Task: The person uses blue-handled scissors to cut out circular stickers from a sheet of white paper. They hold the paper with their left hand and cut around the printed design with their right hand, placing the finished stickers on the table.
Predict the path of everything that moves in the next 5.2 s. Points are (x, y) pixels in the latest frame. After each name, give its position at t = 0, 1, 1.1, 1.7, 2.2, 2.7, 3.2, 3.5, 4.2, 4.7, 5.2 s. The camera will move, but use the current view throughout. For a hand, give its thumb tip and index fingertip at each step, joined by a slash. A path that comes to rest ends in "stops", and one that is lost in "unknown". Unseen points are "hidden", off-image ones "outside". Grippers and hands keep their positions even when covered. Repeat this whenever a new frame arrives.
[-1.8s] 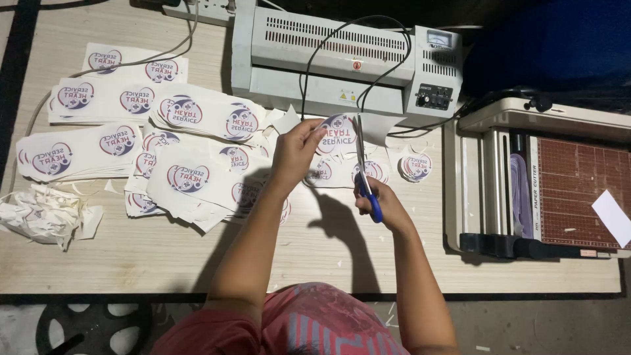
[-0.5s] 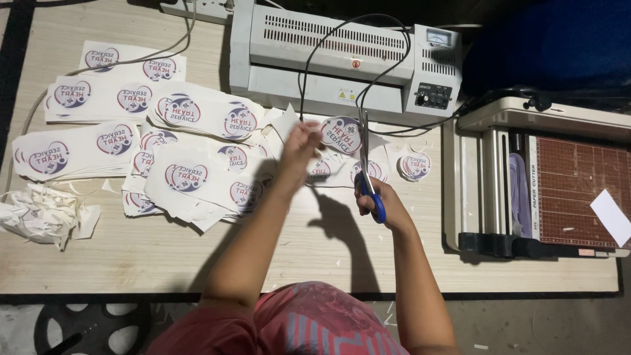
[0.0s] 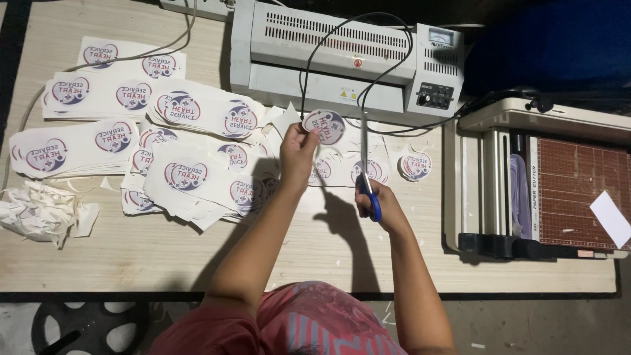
blue-handled scissors: (366, 177) (440, 192) (449, 191) (445, 161) (434, 163) (358, 169) (358, 169) (358, 169) (404, 143) (385, 138) (361, 183)
round printed sticker: (324, 127) (414, 191) (425, 186) (429, 159) (418, 161) stops
printed sticker paper with heart logo: (343, 171) (343, 171) (343, 171) (343, 171) (343, 171) (343, 171) (341, 170) (341, 169) (351, 175) (335, 171) (323, 112)
left hand: (317, 131)/(315, 127) (411, 191)/(410, 171) (419, 193)/(419, 172) (418, 182)/(423, 167) (408, 179)/(408, 167) (333, 185)/(332, 168) (331, 183)/(328, 168) (331, 181)/(328, 169) (338, 184)/(341, 177) (313, 167)/(327, 171) (309, 137)/(314, 135)
right hand: (354, 197)/(358, 195) (416, 195)/(424, 198) (427, 192)/(433, 196) (435, 167)/(443, 166) (424, 173)/(428, 164) (364, 183)/(368, 166) (360, 180)/(367, 168) (361, 182)/(365, 169) (386, 151)/(395, 137) (361, 142)/(372, 135) (351, 207)/(349, 194)

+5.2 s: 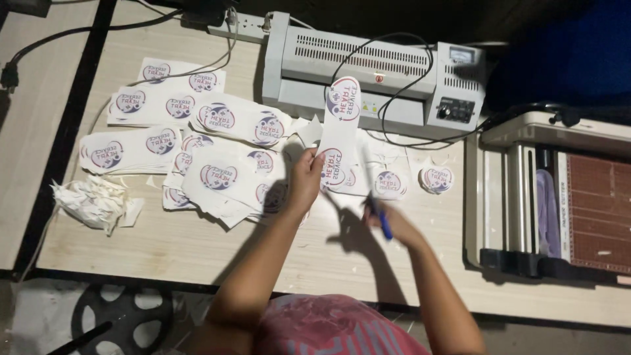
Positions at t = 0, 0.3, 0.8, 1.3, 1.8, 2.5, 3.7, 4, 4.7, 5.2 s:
blue-handled scissors: (375, 200) (367, 199) (365, 194) (364, 194) (361, 193) (358, 192) (368, 190) stops
printed sticker paper with heart logo: (339, 133) (346, 128) (342, 118) (340, 118) (349, 127) (352, 137) (338, 160) (333, 161) (337, 157) (342, 156)
left hand: (325, 155)/(329, 154) (333, 151)/(336, 150) (330, 144)/(333, 140) (328, 145)/(329, 140) (334, 152)/(334, 144) (331, 153)/(331, 143) (329, 162)/(329, 158) (324, 158)/(325, 151) (326, 158)/(324, 150) (330, 158)/(329, 150)
right hand: (364, 223)/(364, 211) (376, 219)/(354, 212) (373, 220)/(354, 206) (371, 220)/(360, 211) (367, 221)/(353, 214) (358, 217)/(355, 210) (373, 215)/(365, 205) (366, 218)/(367, 209) (368, 217)/(363, 209) (373, 217)/(356, 208)

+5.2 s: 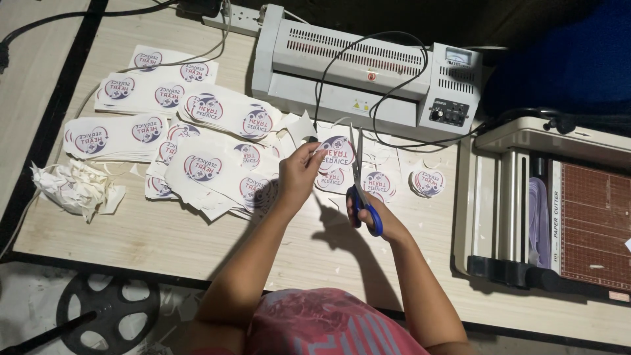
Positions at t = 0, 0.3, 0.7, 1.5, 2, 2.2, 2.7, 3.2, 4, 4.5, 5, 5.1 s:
blue-handled scissors: (358, 189) (359, 190) (374, 180) (445, 186) (458, 171) (454, 171) (452, 169) (412, 181) (363, 183) (367, 185) stops
printed sticker paper with heart logo: (336, 152) (334, 154) (338, 163) (410, 184) (429, 183) stops
white paper piece with one round sticker: (374, 183) (374, 183) (374, 183) (374, 183) (374, 183) (374, 183) (435, 156) (406, 128) (366, 125) (384, 116) (389, 117) (393, 116)
left hand: (325, 153)/(324, 146) (324, 153)/(322, 145) (328, 158)/(326, 148) (405, 180)/(404, 176) (430, 178)/(435, 167) (424, 175)/(427, 167) (382, 202)/(388, 186) (348, 150)/(345, 147) (338, 152)/(339, 151) (351, 153)/(355, 149) stops
right hand: (364, 216)/(349, 207) (361, 214)/(356, 208) (359, 200)/(364, 199) (423, 187)/(431, 187) (451, 185)/(458, 180) (448, 190)/(458, 179) (443, 187)/(459, 178) (393, 186)/(396, 186) (360, 202)/(346, 191) (367, 208)/(348, 191) (367, 204)/(352, 196) (367, 203)/(354, 197)

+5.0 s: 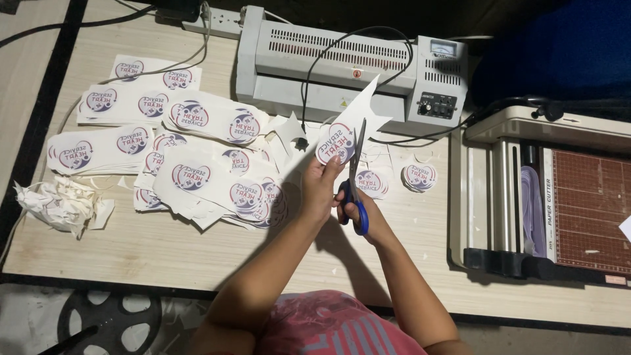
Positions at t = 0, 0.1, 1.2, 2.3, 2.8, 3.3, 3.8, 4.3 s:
blue-handled scissors: (353, 185) (353, 185) (365, 189) (365, 192) (363, 193) (413, 185) (454, 179) (449, 176)
white paper piece with one round sticker: (340, 138) (341, 139) (338, 151) (332, 154) (328, 153) (381, 185) (431, 182) (427, 177)
left hand: (336, 158)/(342, 154) (337, 159)/(341, 152) (328, 157)/(335, 152) (320, 154)/(320, 144) (314, 149)/(312, 136) (371, 187)/(371, 170) (420, 183)/(427, 167) (421, 183)/(426, 171)
right hand: (350, 207)/(337, 199) (350, 206)/(339, 199) (355, 213)/(357, 206) (361, 218)/(359, 209) (357, 217)/(356, 212) (390, 190)/(397, 189) (440, 184)/(450, 186) (444, 188)/(451, 181)

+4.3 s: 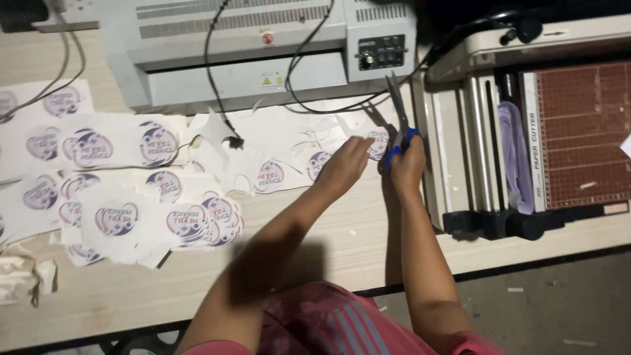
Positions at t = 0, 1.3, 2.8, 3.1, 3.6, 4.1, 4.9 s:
blue-handled scissors: (403, 132) (311, 162) (347, 150) (372, 132) (287, 202) (257, 204) (268, 201)
printed sticker paper with heart logo: (294, 173) (286, 171) (270, 166) (287, 162) (237, 117) (234, 120) (240, 124)
left hand: (367, 153)/(371, 138) (263, 195)/(259, 175) (246, 170)/(221, 152) (243, 169)/(245, 164) (208, 166)/(210, 169) (215, 174)/(218, 172) (215, 173)/(217, 168)
right hand: (400, 147)/(406, 138) (308, 181)/(316, 167) (312, 164)/(322, 160) (336, 147)/(345, 142) (283, 228)/(281, 212) (257, 241)/(249, 215) (256, 229)/(264, 216)

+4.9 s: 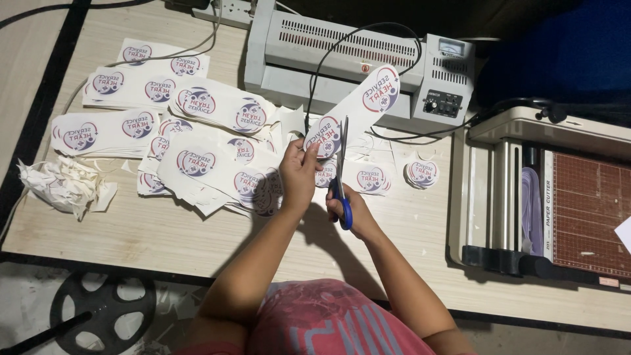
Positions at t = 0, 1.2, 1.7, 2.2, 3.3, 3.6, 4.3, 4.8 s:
blue-handled scissors: (340, 183) (351, 184) (353, 188) (354, 191) (365, 156) (356, 161) (337, 182) (346, 185)
printed sticker paper with heart logo: (350, 114) (353, 138) (331, 155) (322, 154) (332, 161) (326, 143) (319, 135) (320, 137)
left hand: (316, 145)/(315, 144) (323, 150)/(324, 149) (319, 151)/(323, 152) (310, 144)/(310, 138) (327, 152)/(324, 139) (328, 153)/(331, 148) (318, 143)/(321, 135) (319, 143)/(323, 138)
right hand: (327, 201)/(329, 198) (343, 203)/(342, 200) (353, 211)/(346, 205) (346, 212)/(351, 208) (339, 171)/(344, 173) (340, 179)/(339, 177) (338, 214)/(325, 200) (341, 213)/(340, 199)

